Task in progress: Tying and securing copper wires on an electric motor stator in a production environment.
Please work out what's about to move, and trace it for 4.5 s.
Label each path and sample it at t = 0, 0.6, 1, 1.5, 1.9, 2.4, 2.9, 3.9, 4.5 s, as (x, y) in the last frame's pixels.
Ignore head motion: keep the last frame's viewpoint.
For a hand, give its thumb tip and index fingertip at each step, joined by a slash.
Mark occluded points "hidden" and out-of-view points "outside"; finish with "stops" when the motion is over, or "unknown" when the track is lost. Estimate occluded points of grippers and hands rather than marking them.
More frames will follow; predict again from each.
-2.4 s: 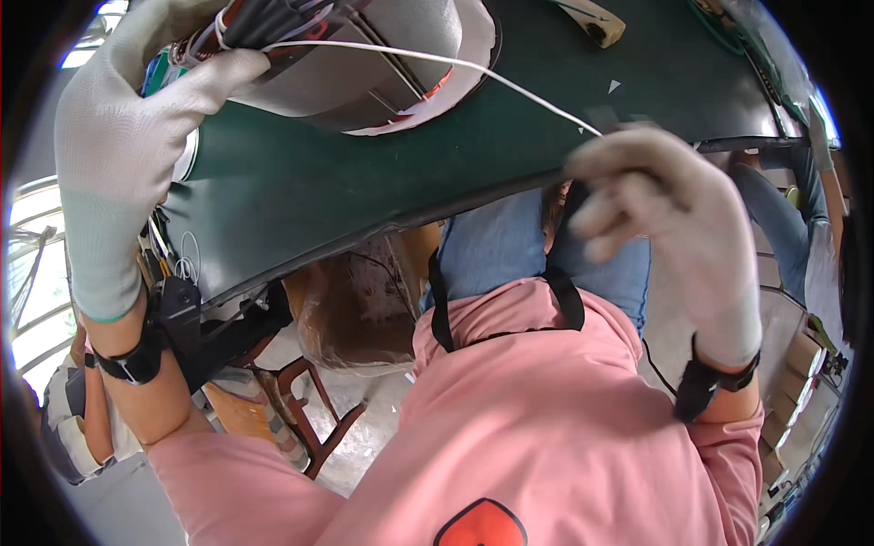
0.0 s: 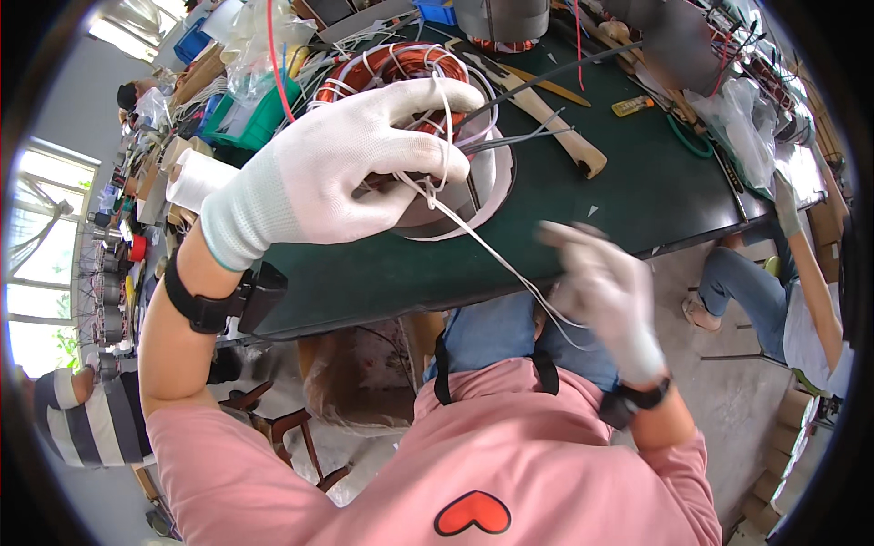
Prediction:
white binding cord: (485, 246) (481, 237) (466, 224) (449, 219) (448, 205) (451, 251) (430, 214) (551, 233) (474, 259)
metal lacing needle: hidden hidden (472, 184) (451, 187) (485, 186) (557, 189) (453, 237) hidden (472, 287)
left hand: (389, 179)/(456, 175) (382, 176)/(459, 169) (384, 177)/(460, 169) (382, 179)/(462, 169) (396, 184)/(457, 166) (384, 183)/(430, 176) (382, 188)/(412, 116) (374, 169)/(368, 116) (408, 192)/(385, 124)
right hand: (573, 270)/(558, 262) (591, 277)/(574, 257) (492, 206)/(485, 197) (503, 206)/(493, 199) (455, 255)/(446, 221) (568, 243)/(565, 308) (464, 255)/(446, 277) (722, 321)/(731, 314) (505, 340)/(459, 333)

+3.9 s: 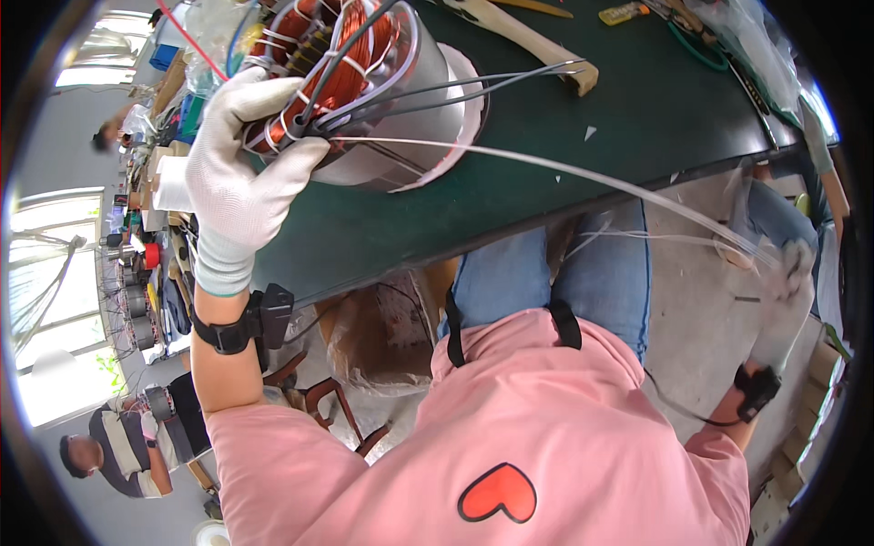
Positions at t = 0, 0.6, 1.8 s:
white binding cord: (560, 167) (414, 215) (600, 212)
left hand: (315, 128)/(289, 77) (333, 148)/(291, 82) (322, 134)/(350, 107)
right hand: (760, 278)/(770, 270) (463, 312)/(423, 299) (755, 385)/(755, 371)

